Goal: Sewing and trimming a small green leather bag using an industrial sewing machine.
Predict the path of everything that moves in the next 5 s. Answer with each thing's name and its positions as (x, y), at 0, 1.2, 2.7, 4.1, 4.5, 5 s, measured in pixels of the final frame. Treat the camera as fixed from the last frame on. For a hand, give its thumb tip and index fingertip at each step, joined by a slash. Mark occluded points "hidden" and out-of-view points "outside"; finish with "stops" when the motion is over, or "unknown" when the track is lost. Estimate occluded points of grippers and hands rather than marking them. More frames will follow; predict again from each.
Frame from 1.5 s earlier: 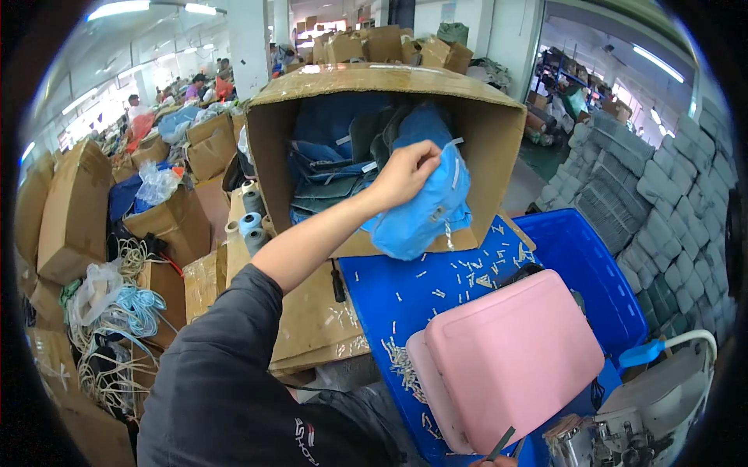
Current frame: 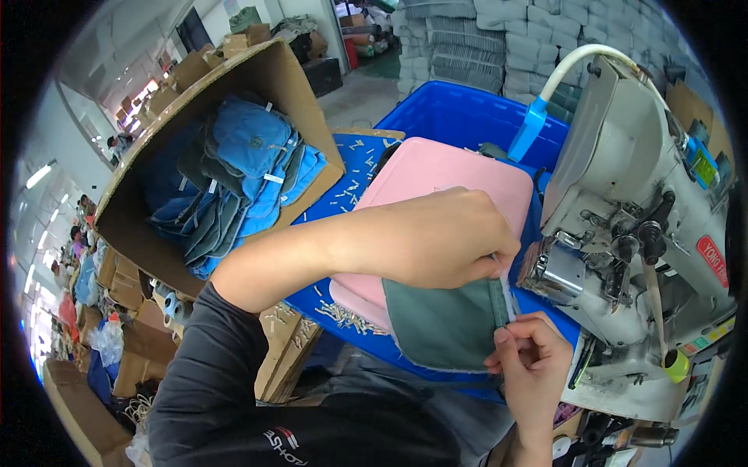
green bag panel with blue reverse side: (444, 315) (453, 310) (478, 262) (492, 223) (493, 212) (475, 221)
long green piping strip: (499, 306) (509, 306) (530, 316) (506, 351) (482, 314) (492, 324)
left hand: (489, 271)/(490, 267) (502, 284)/(505, 283) (544, 231)/(556, 217) (506, 323)/(525, 309) (506, 282)/(526, 274) (509, 299)/(525, 287)
right hand: (500, 332)/(505, 337) (514, 324)/(517, 333) (543, 277)/(527, 288) (523, 291)/(520, 287) (500, 290)/(497, 293) (517, 287)/(511, 288)

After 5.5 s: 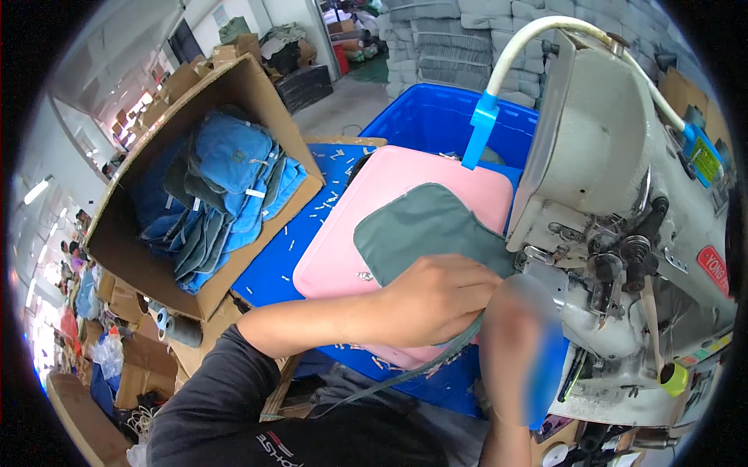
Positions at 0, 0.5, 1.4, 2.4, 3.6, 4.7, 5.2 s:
green bag panel with blue reverse side: (430, 237) (426, 259) (439, 242) (438, 234) (441, 289) (453, 289) (453, 289)
long green piping strip: (456, 347) (453, 374) (458, 355) (436, 335) (432, 368) (347, 385) (296, 412)
left hand: (474, 316)/(500, 300) (478, 340)/(506, 322) (483, 322)/(505, 309) (470, 303)/(498, 294) (481, 325)/(503, 309) (298, 414)/(301, 400) (163, 377)/(179, 390)
right hand: (493, 306)/(487, 313) (508, 312)/(500, 319) (506, 302)/(499, 306) (481, 302)/(475, 304) (502, 310)/(500, 311) (406, 371)/(378, 366) (499, 384)/(479, 378)

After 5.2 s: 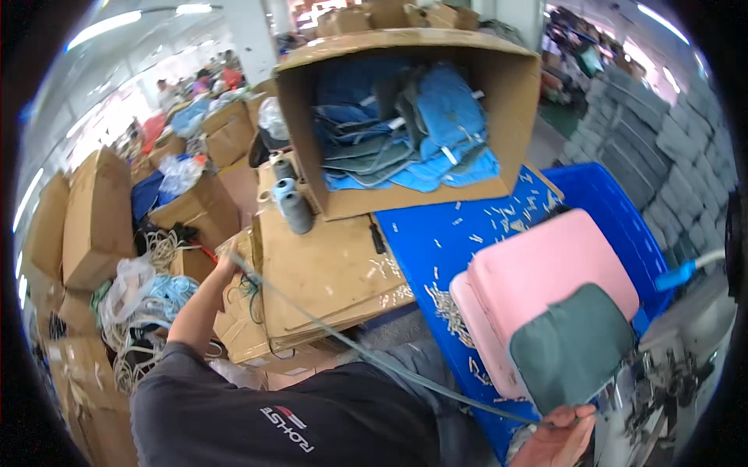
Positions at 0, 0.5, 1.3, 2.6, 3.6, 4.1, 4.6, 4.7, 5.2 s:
green bag panel with blue reverse side: (570, 348) (570, 348) (570, 348) (577, 341) (595, 320) (598, 324) (598, 324) (598, 324) (603, 309)
long green piping strip: (374, 356) (295, 263) (342, 306) (539, 435) (558, 421) (592, 393) (534, 426) (534, 415) (562, 411)
left hand: (234, 228)/(238, 249) (206, 103)/(198, 120) (270, 150)/(293, 119) (557, 408)/(579, 401) (575, 397)/(596, 390) (550, 420)/(569, 415) (518, 424)/(534, 413) (517, 403)/(521, 397) (585, 388)/(607, 381)
right hand: (592, 423)/(583, 413) (587, 419)/(571, 417) (566, 436)/(552, 440) (569, 403)/(566, 407) (584, 389)/(587, 385) (593, 410)/(576, 398) (579, 428)/(572, 424) (580, 429)/(572, 427) (534, 431)/(528, 428)

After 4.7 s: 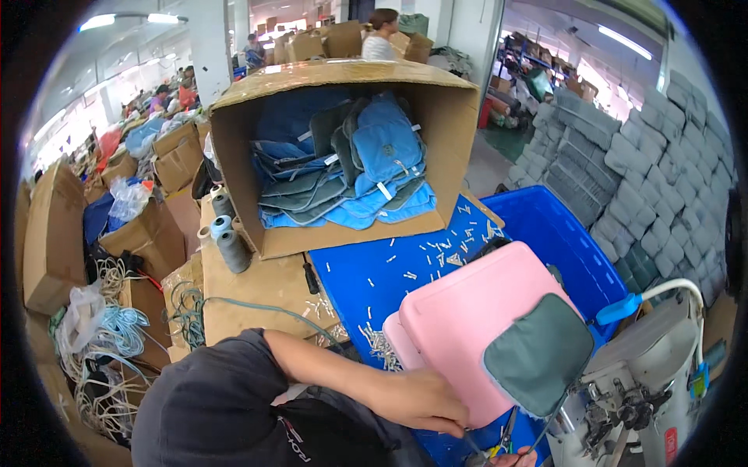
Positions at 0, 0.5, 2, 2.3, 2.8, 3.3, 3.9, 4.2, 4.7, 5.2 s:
green bag panel with blue reverse side: (539, 355) (543, 338) (536, 338) (540, 331) (511, 336) (506, 341) (510, 346) (515, 340) (516, 341) (526, 333)
long green piping strip: (477, 447) (506, 441) (499, 431) (491, 421) (482, 441) (482, 438) (495, 436) (494, 430) (483, 436) (490, 420)
left hand: (456, 438)/(460, 432) (530, 415)/(553, 407) (530, 400)/(546, 401) (529, 389)/(547, 393) (521, 406)/(549, 405) (519, 409)/(547, 410) (515, 421)/(544, 414) (526, 412)/(547, 407) (523, 415)/(545, 413) (528, 408)/(548, 404)
right hand: (529, 455)/(521, 453) (477, 463)/(470, 460) (523, 400)/(523, 400) (521, 395)/(518, 397) (535, 406)/(532, 405) (536, 407)/(527, 412) (540, 413)/(531, 415) (541, 410)/(540, 406) (532, 414)/(545, 400) (538, 410)/(542, 400)

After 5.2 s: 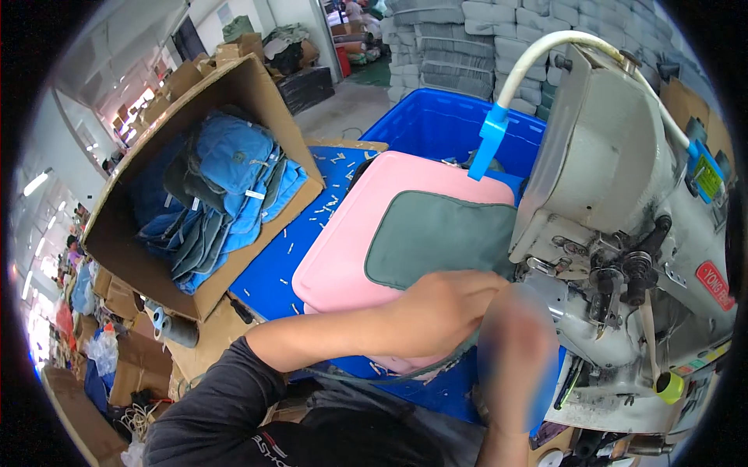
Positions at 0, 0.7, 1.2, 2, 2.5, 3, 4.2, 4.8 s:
green bag panel with blue reverse side: (439, 241) (440, 240) (440, 243) (446, 251) (424, 248) (424, 259) (417, 265) (398, 259)
long green piping strip: (450, 357) (457, 349) (442, 345) (440, 342) (391, 340) (371, 315) (425, 377) (378, 340)
left hand: (486, 322)/(505, 307) (485, 309)/(502, 301) (485, 314)/(492, 306) (485, 302)/(498, 289) (442, 318)/(440, 310) (435, 280)/(434, 289) (457, 360)/(458, 339) (407, 327)/(405, 310)
right hand: (505, 315)/(505, 300) (496, 315)/(496, 299) (470, 342)/(485, 310) (484, 326)/(498, 311) (452, 336)/(452, 323) (487, 303)/(491, 292) (485, 347)/(496, 339) (528, 364)/(537, 364)

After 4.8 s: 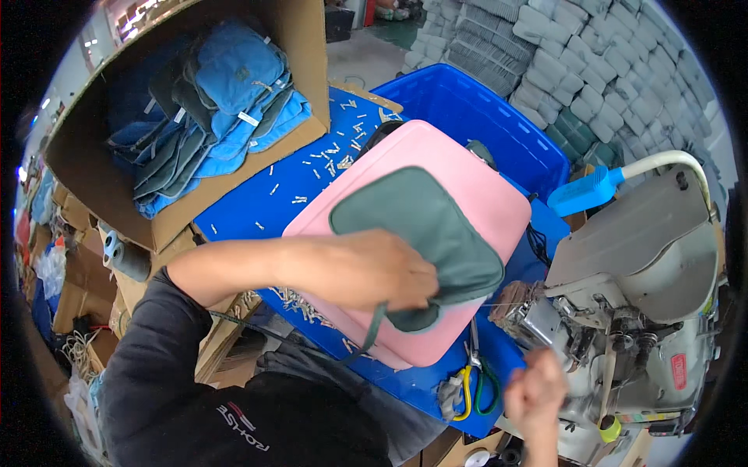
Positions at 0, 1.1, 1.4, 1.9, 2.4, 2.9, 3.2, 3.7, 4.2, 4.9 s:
green bag panel with blue reverse side: (417, 243) (429, 267) (427, 263) (416, 268) (412, 271) (417, 282) (429, 302) (407, 316) (402, 311) (432, 297)
long green piping strip: (375, 325) (360, 319) (363, 316) (341, 305) (331, 294) (327, 310) (369, 346) (457, 380) (460, 363) (485, 357)
left hand: (409, 317)/(411, 300) (435, 311)/(410, 311) (431, 302)/(412, 306) (407, 287)/(392, 292) (429, 264)/(406, 286) (430, 287)/(397, 290) (440, 356)/(418, 332) (475, 343)/(485, 328) (498, 290)/(494, 286) (516, 285)/(535, 277)
right hand: (506, 374)/(515, 377) (476, 339)/(488, 330) (471, 327)/(489, 336) (490, 336)/(500, 352) (429, 368)/(452, 349) (448, 341)/(440, 342) (487, 359)/(476, 352) (462, 363)/(474, 358) (467, 357)/(485, 344) (493, 347)/(512, 334)

